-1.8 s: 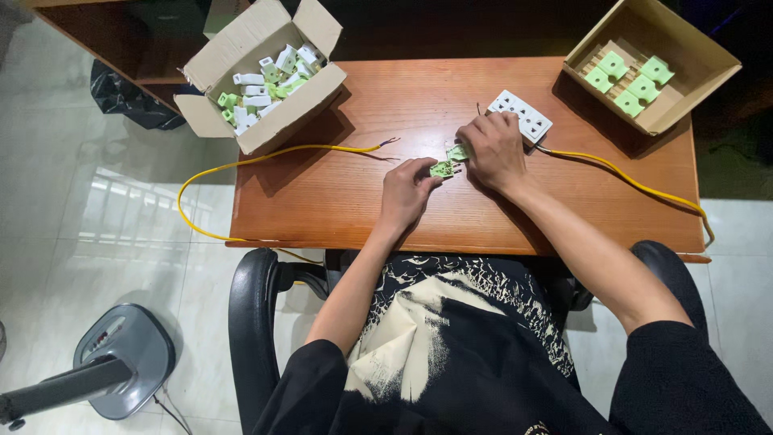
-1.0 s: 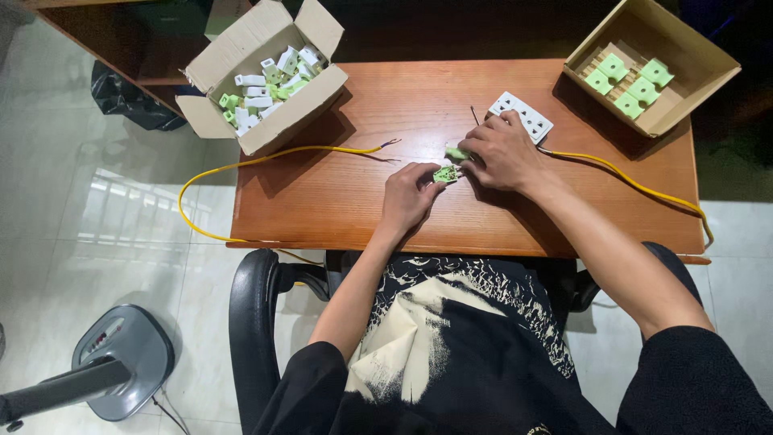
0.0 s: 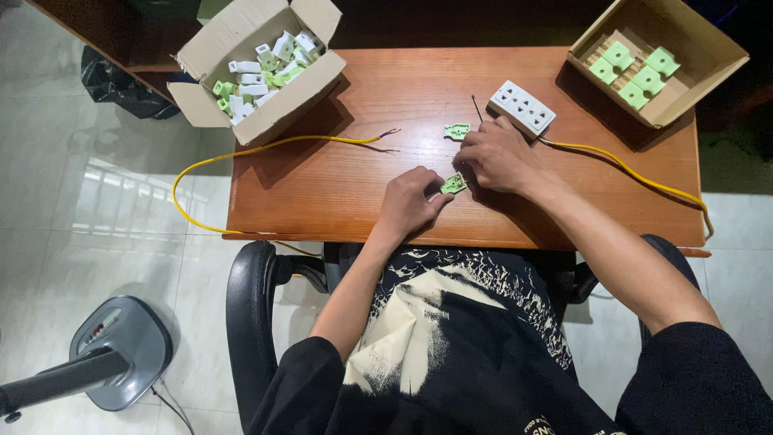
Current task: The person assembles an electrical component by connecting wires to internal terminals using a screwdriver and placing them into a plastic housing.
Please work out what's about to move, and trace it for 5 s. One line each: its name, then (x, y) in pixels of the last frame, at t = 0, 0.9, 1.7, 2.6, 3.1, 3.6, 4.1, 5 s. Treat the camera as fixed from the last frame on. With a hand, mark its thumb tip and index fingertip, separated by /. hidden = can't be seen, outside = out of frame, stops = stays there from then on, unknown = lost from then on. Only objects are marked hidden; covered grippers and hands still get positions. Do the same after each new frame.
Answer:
green plastic plug housing half: (453, 185) (450, 154) (451, 167) stops
screwdriver with yellow and red handle: (478, 110) (478, 110) (478, 110) (488, 134) (491, 140) (485, 143) (484, 144) (483, 135)
left hand: (451, 197)/(443, 184) (445, 164)/(440, 150) (444, 178)/(440, 162) (446, 158)/(443, 143) (446, 156)/(440, 144) stops
right hand: (464, 159)/(464, 163) (467, 158)/(469, 150) (469, 159)/(470, 153) (498, 157)/(501, 139) (503, 129)/(502, 138) (498, 129)/(497, 137) (497, 132)/(495, 136) (495, 135)/(488, 119)

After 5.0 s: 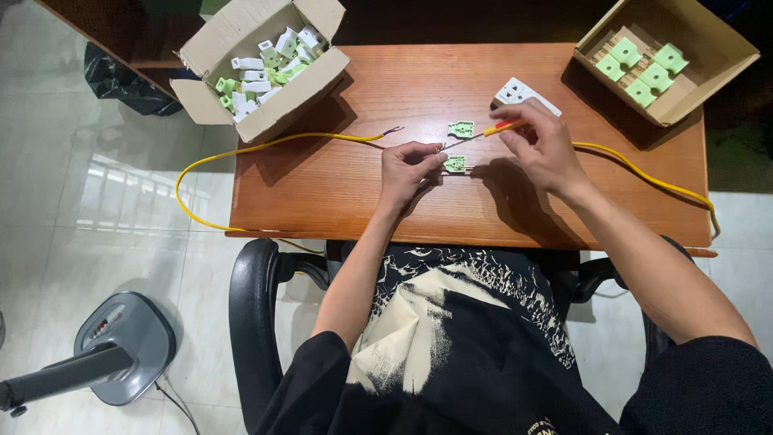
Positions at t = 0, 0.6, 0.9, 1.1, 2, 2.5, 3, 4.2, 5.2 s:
screwdriver with yellow and red handle: (487, 132) (491, 138) (492, 139) (492, 138) (494, 141) (494, 149) (494, 136) (524, 124) (529, 146)
small brass plug pin: (442, 147) (444, 148) (444, 148) (445, 147) (443, 149) (445, 149) (445, 150) (434, 129) (433, 127)
small brass plug pin: (470, 168) (470, 168) (470, 168) (470, 168) (470, 168) (470, 168) (470, 168) (470, 168) (456, 161)
left hand: (449, 158)/(441, 144) (451, 158)/(442, 145) (451, 159)/(443, 146) (451, 160)/(445, 146) (452, 160)/(446, 146) (453, 162)/(445, 147) (453, 163)/(445, 148) (441, 139)/(433, 121) (462, 173)/(468, 166)
right hand: (498, 132)/(491, 116) (502, 129)/(492, 108) (502, 125)/(489, 116) (506, 118)/(489, 120) (504, 123)/(492, 110) (496, 132)/(488, 114) (510, 116)/(496, 102) (538, 107)/(528, 101) (537, 131)/(528, 123)

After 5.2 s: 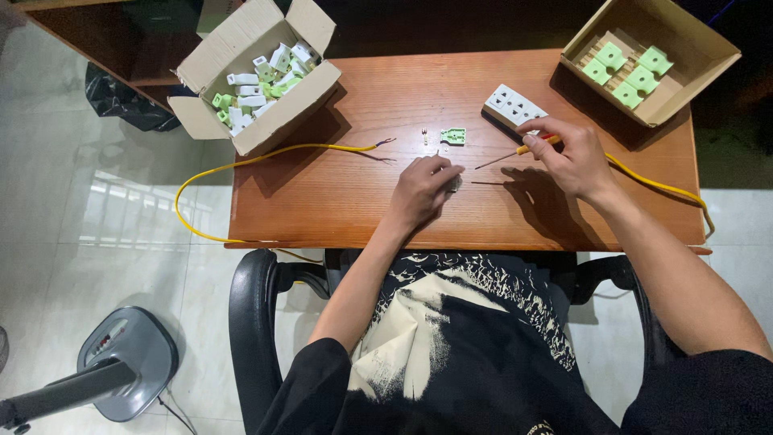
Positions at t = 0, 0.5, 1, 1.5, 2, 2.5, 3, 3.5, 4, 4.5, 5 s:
screwdriver with yellow and red handle: (519, 151) (492, 160) (489, 159) (489, 157) (488, 158) (491, 151) stops
left hand: (455, 179)/(461, 172) (451, 170)/(447, 167) (447, 167)/(448, 159) stops
right hand: (526, 136)/(517, 129) (497, 156)/(488, 152) (495, 155)/(487, 152) (494, 153)/(488, 150) (494, 152)/(489, 151) (502, 150)/(496, 133) (502, 158)/(494, 124) (508, 140)/(491, 134) (506, 144)/(491, 131) (503, 147)/(489, 141) (502, 157)/(496, 126)

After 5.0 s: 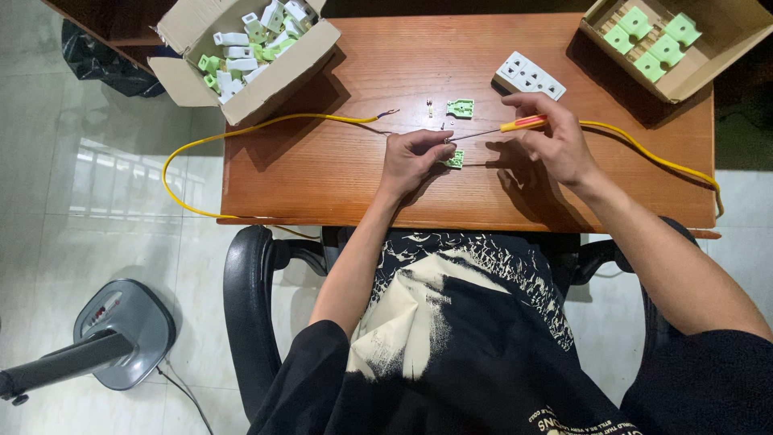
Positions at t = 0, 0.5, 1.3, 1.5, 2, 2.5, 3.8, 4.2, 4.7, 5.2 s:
screwdriver with yellow and red handle: (504, 128) (522, 115) (488, 122) stops
small brass plug pin: (449, 140) (451, 136) (449, 134) (450, 133) (441, 133) (437, 130) (446, 135) (435, 143) stops
left hand: (453, 147)/(453, 130) (454, 143)/(452, 129) (451, 143)/(447, 128) (450, 142)/(447, 127) (447, 141)/(442, 127) (444, 142)/(433, 118) (416, 142)/(418, 130) (415, 145)/(416, 138) (424, 143)/(424, 139) (429, 154)/(426, 146)
right hand: (512, 133)/(507, 99) (521, 124)/(522, 105) (451, 143)/(449, 134) (452, 137)/(450, 132) (442, 137)/(440, 131) (437, 130)/(436, 126) (448, 136)/(447, 135) (438, 145)/(436, 144) (434, 145)/(432, 142) (440, 150)/(431, 144)

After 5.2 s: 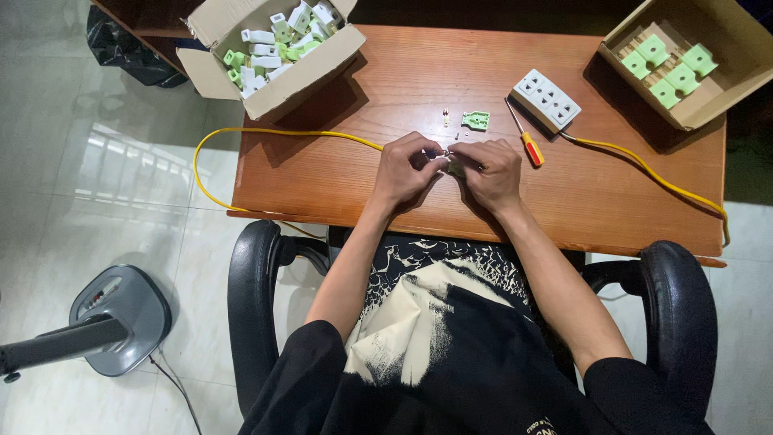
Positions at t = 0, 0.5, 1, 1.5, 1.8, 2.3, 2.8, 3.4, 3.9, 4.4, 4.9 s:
screwdriver with yellow and red handle: (524, 135) (524, 135) (524, 135) (524, 135) (524, 135) (524, 135) (515, 137) (457, 130) (440, 132) stops
left hand: (446, 162)/(443, 154) (450, 159)/(449, 153) (452, 150)/(454, 143) (457, 153)/(455, 142) (456, 152)/(453, 143) (452, 152)/(449, 144) (447, 154)/(443, 149) stops
right hand: (456, 159)/(449, 153) (452, 151)/(453, 149) (452, 147)/(455, 144) (458, 144)/(459, 141) (455, 145)/(457, 143) (484, 140)/(482, 131) (540, 152)/(538, 137) (486, 117)/(484, 118) (470, 118)/(471, 123) (481, 119)/(466, 128) (463, 117)/(476, 123)

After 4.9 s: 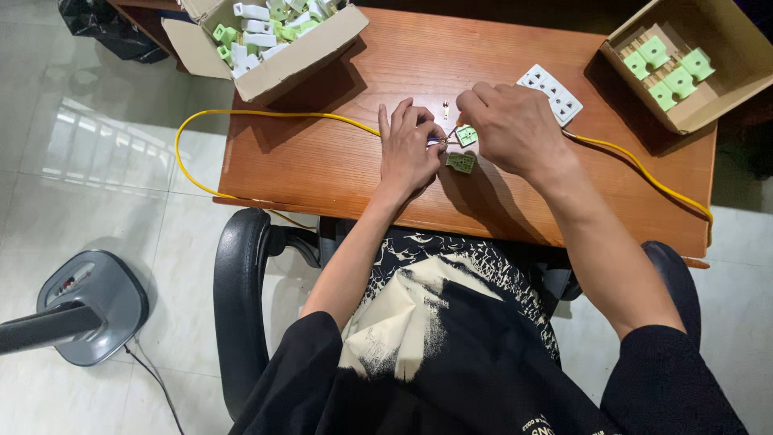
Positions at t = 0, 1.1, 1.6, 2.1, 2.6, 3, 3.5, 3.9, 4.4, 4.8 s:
right hand: (465, 109)/(477, 116) (450, 135)/(456, 122) (460, 131)/(464, 119) (447, 128)/(476, 112) (442, 131)/(479, 109) (457, 123)/(471, 111) (453, 120)/(463, 107) (439, 130)/(474, 110) (454, 130)/(454, 126) (447, 127)/(462, 118)

